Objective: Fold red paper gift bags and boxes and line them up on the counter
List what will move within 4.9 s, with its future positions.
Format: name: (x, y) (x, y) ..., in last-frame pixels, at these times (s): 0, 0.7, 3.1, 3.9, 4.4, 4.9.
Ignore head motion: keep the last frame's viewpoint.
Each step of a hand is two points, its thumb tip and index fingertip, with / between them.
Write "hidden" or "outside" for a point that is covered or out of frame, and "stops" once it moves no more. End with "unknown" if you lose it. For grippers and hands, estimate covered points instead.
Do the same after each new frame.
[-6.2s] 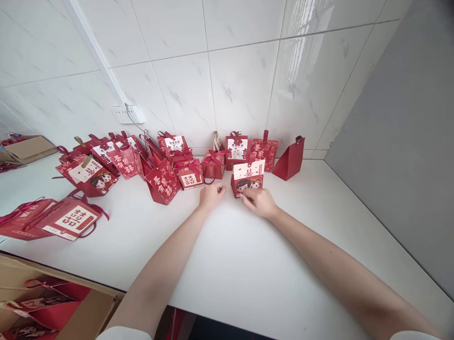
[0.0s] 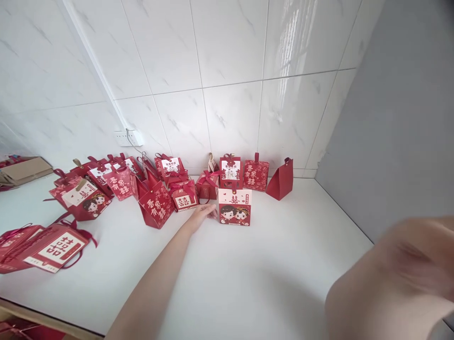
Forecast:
red and cream gift box with cartoon couple: (235, 207) (235, 207) (240, 215) (214, 223) stops

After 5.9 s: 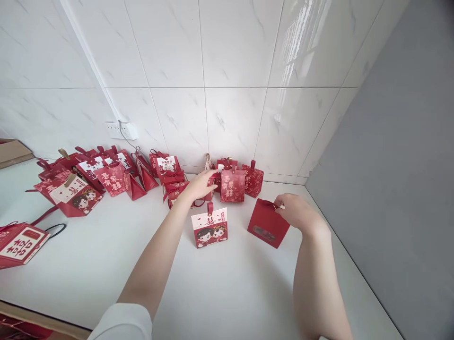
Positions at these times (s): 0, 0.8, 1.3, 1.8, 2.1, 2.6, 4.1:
red and cream gift box with cartoon couple: (210, 229) (210, 229) (219, 216) (220, 221) stops
plain red gift bag with small figures: (269, 223) (260, 196) stops
left hand: (218, 184)/(219, 172) (202, 213)/(204, 208) (218, 201)/(215, 206) (218, 202)/(218, 202) (216, 207)/(217, 209) stops
right hand: (283, 211)/(276, 209) (270, 188)/(273, 176) (230, 206)/(226, 205) (233, 207)/(229, 210) (230, 206)/(226, 209) (228, 206)/(228, 210) (227, 208)/(224, 210)

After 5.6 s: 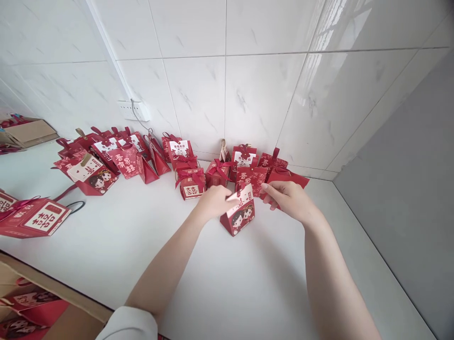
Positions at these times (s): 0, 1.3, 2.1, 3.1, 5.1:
red and cream gift box with cartoon couple: (239, 211) (221, 196) (198, 238) (106, 212) hidden
left hand: (241, 202)/(226, 207) (204, 161)/(222, 168) (200, 228)/(186, 230) (44, 227)/(49, 230) unknown
right hand: (264, 185)/(265, 200) (227, 217)/(217, 190) (256, 235)/(249, 221) (235, 268)/(228, 251) (185, 281)/(188, 287)

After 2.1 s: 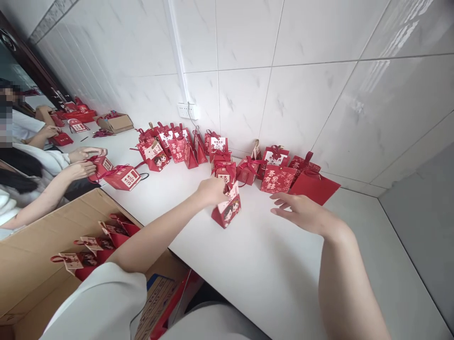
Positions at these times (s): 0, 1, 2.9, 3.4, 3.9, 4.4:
red and cream gift box with cartoon couple: (228, 205) (178, 171) hidden hidden hidden hidden
red floral gift box with gold characters: (277, 179) (277, 179) (277, 179) (277, 179) (274, 177) (251, 194)
left hand: (230, 199)/(221, 197) (154, 170)/(152, 174) unknown
right hand: (275, 210)/(271, 201) (254, 228)/(249, 219) (214, 233)/(215, 240) (230, 224)/(226, 223) (289, 170)/(290, 163) (262, 178)/(261, 186)

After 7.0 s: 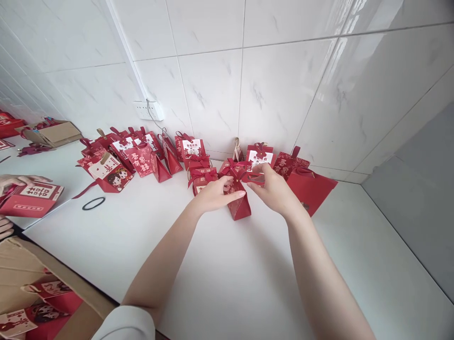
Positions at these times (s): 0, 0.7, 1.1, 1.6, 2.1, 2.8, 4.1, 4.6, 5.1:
red floral gift box with gold characters: (238, 201) (243, 204) (244, 209) (238, 206) (235, 209) (231, 209) stops
left hand: (239, 195)/(238, 180) (238, 191)/(243, 186) (241, 193)/(245, 190) (234, 186)/(237, 188) (237, 194)/(232, 194) (225, 195)/(225, 190) (210, 193)/(211, 189) (214, 189)/(215, 192) (220, 202)/(218, 201)
right hand: (250, 183)/(250, 170) (256, 179)/(248, 175) (256, 188)/(244, 190) (249, 182)/(238, 178) (246, 193)/(245, 189) (247, 189)/(241, 191) unknown

